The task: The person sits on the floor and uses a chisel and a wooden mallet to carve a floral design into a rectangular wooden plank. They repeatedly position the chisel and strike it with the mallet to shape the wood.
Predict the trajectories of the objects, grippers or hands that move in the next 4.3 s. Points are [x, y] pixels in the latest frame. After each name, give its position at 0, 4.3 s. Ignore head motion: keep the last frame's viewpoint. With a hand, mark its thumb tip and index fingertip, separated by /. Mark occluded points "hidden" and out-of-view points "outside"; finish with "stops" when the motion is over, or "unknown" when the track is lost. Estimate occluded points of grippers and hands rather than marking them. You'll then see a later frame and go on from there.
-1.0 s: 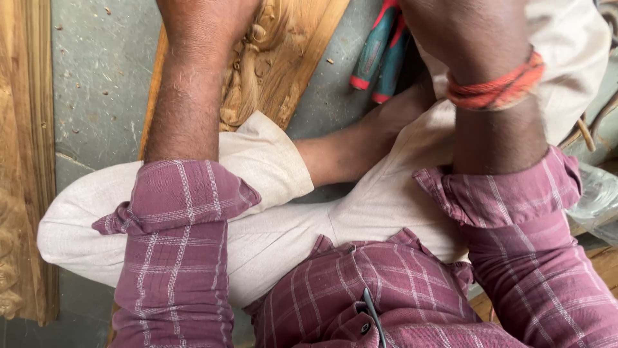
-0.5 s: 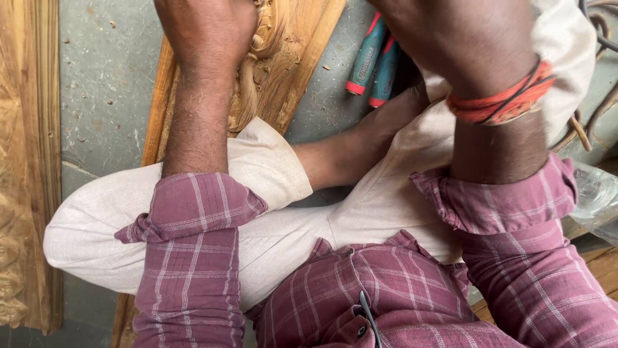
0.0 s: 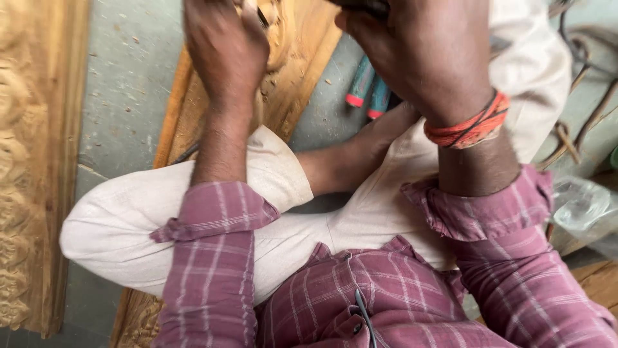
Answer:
thin metal carving chisel: [259, 14] outside
left hand: [242, 13]/[231, 5] [362, 8]/outside

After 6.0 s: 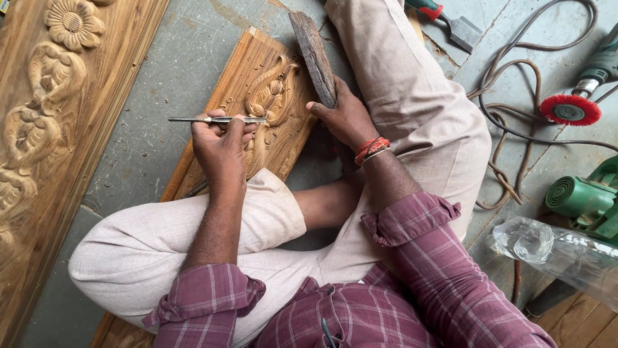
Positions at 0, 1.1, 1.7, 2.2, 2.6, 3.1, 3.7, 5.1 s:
thin metal carving chisel: [217, 120] [233, 112] [239, 108] [243, 107] [245, 109] [244, 112] [235, 103] [258, 77]
dark wooden stick mallet: [324, 86] [325, 84] [325, 85] [327, 86] [327, 86] [326, 85] [323, 83] [313, 93]
left hand: [237, 118]/[222, 111] [250, 118]/[240, 103] [255, 120]/[250, 105] [259, 119]/[255, 106] [262, 120]/[258, 109] [262, 120]/[259, 111] [256, 116]/[251, 108] [258, 73]/[253, 77]

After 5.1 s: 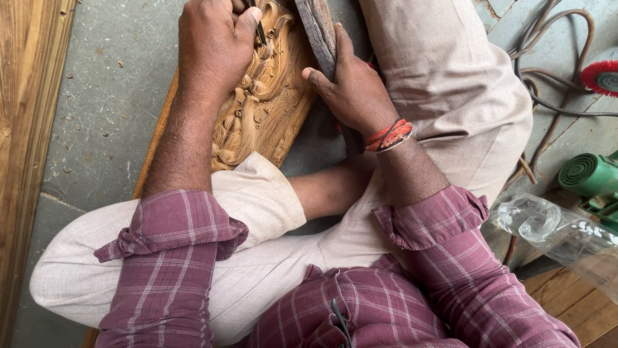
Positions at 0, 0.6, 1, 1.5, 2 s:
thin metal carving chisel: [256, 17] [259, 24] [260, 27] stops
left hand: [256, 11]/[248, 18] [256, 11]/[249, 11] [255, 11]/[247, 16] [254, 10]/[248, 22] [250, 17]/[246, 34]

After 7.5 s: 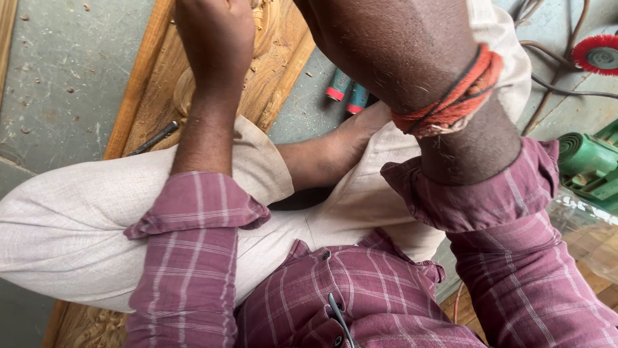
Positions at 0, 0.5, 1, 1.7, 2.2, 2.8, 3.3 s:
thin metal carving chisel: hidden hidden hidden outside outside [172, 5] [169, 9]
dark wooden stick mallet: hidden hidden hidden [322, 11] [319, 12] outside [316, 4]
left hand: outside/[231, 3] outside unknown

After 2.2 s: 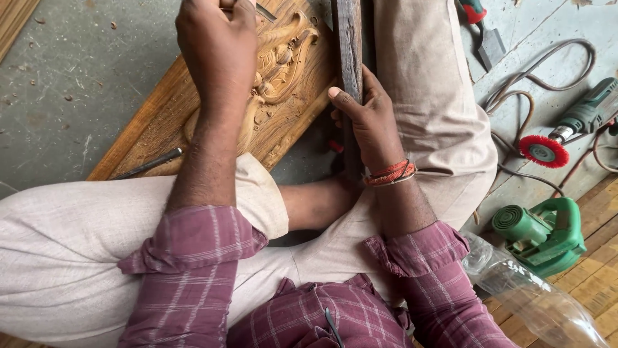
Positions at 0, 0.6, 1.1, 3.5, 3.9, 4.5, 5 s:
thin metal carving chisel: [257, 8] [236, 35] [233, 38] hidden hidden [244, 76] [258, 70]
dark wooden stick mallet: [351, 73] [350, 63] [348, 68] hidden [341, 51] [323, 114] [319, 104]
left hand: outside [257, 32]/[247, 27] [254, 29]/[257, 24] [260, 62]/[261, 72] [257, 55]/[253, 56] [273, 71]/[274, 47] [289, 80]/[278, 39]
right hand: [330, 93]/[347, 61] [331, 80]/[354, 48] [328, 81]/[351, 50] unknown

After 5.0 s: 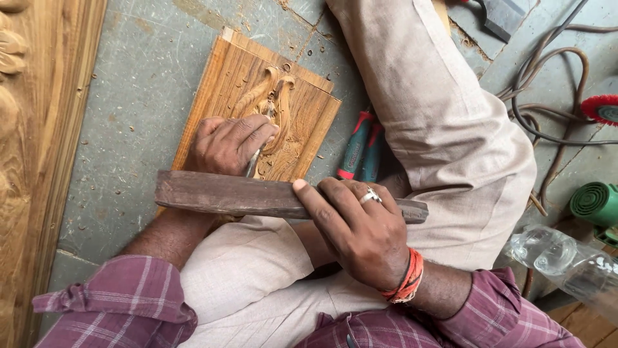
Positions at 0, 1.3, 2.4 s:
dark wooden stick mallet: [285, 198] [286, 211] [292, 204]
left hand: [282, 161]/[271, 126] [270, 146]/[272, 123] [263, 144]/[266, 122]

